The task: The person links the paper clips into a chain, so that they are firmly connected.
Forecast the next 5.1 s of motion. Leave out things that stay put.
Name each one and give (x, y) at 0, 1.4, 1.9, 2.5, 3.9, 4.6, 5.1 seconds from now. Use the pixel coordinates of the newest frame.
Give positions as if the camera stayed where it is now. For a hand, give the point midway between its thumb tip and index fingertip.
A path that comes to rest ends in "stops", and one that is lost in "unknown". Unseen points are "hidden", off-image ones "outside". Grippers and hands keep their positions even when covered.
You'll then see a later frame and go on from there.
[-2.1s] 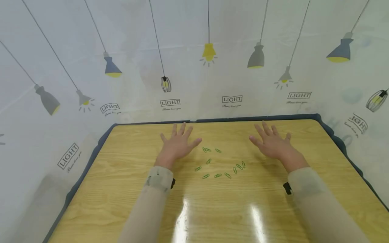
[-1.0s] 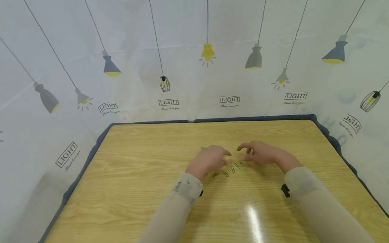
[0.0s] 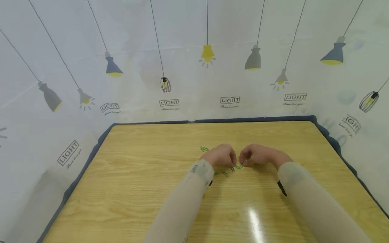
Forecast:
green paper clip: (236, 166) (234, 157) (232, 151) (227, 151) (222, 150) (221, 152) (220, 152)
green paper clip: (242, 165) (244, 155) (237, 151) (230, 152) (225, 150) stops
left hand: (233, 163) (231, 155) (229, 150) (224, 147) (221, 148) stops
right hand: (241, 162) (244, 153) (238, 149) (232, 151) (226, 150) stops

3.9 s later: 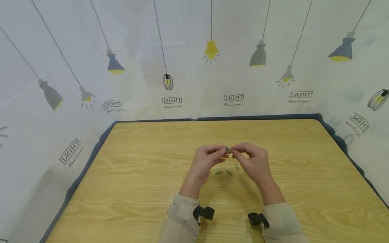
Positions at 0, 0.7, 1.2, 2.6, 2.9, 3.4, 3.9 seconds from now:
green paper clip: (230, 149) (228, 151) (228, 152) (226, 148) (223, 148) stops
right hand: (230, 149) (228, 151) (229, 149) (228, 147) (231, 151) (234, 166) (236, 162)

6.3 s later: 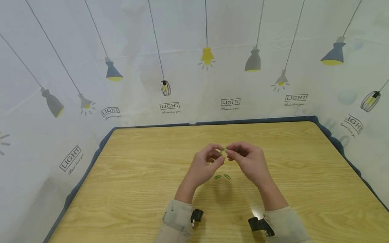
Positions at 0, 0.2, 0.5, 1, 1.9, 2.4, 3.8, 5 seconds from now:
green paper clip: (227, 176) (227, 176) (227, 176) (227, 176) (227, 176) (225, 177) (227, 154) (220, 149)
left hand: (223, 152) (223, 150) (221, 150) (216, 148) stops
right hand: (226, 149) (225, 150) (225, 150) (223, 156) (227, 172) (227, 175) (228, 150) (222, 146)

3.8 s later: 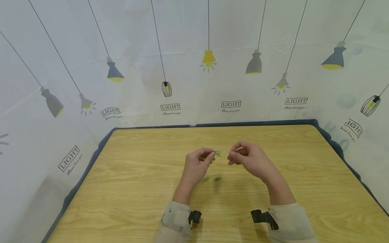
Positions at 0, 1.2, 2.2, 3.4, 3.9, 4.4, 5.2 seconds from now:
green paper clip: (229, 157) (222, 151) (223, 152) (219, 152) (212, 149) (207, 145) (205, 145)
left hand: (215, 151) (216, 152) (215, 150) (217, 151) (211, 149) (206, 146) (204, 145)
right hand: (229, 152) (223, 148) (226, 149) (221, 150) (218, 149) (217, 148) (218, 153)

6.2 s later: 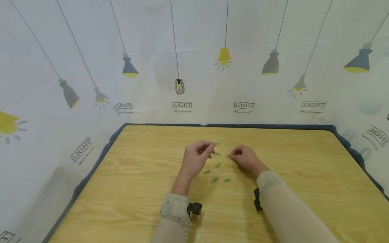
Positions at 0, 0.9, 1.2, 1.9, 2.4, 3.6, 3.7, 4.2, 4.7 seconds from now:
green paper clip: (228, 155) (231, 152) (236, 147) (221, 143) (224, 139) (226, 144) (227, 144) (225, 143) (221, 144)
left hand: (214, 145) (214, 144) (218, 146) (214, 144) (218, 146) (218, 145) (218, 146) (224, 147) (219, 145)
right hand: (230, 154) (231, 151) (233, 146) (224, 142) (227, 139) (229, 144) (230, 144) (227, 143) (224, 146)

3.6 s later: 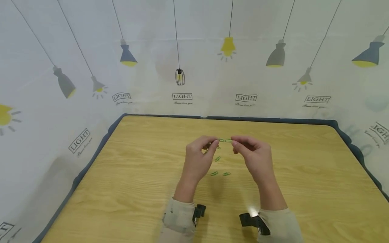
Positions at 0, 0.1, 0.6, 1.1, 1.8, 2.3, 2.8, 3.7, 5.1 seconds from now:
green paper clip: (229, 140) (229, 140) (228, 139) (223, 140) (216, 139) (216, 139) (218, 140) (219, 141) (223, 144)
green paper clip: (227, 174) (227, 174) (227, 174) (227, 174) (227, 174) (227, 174) (227, 175) (230, 169) (227, 142)
right hand: (231, 139) (231, 139) (229, 138) (225, 141) (226, 164) (226, 169) (228, 172) (230, 166) (228, 142)

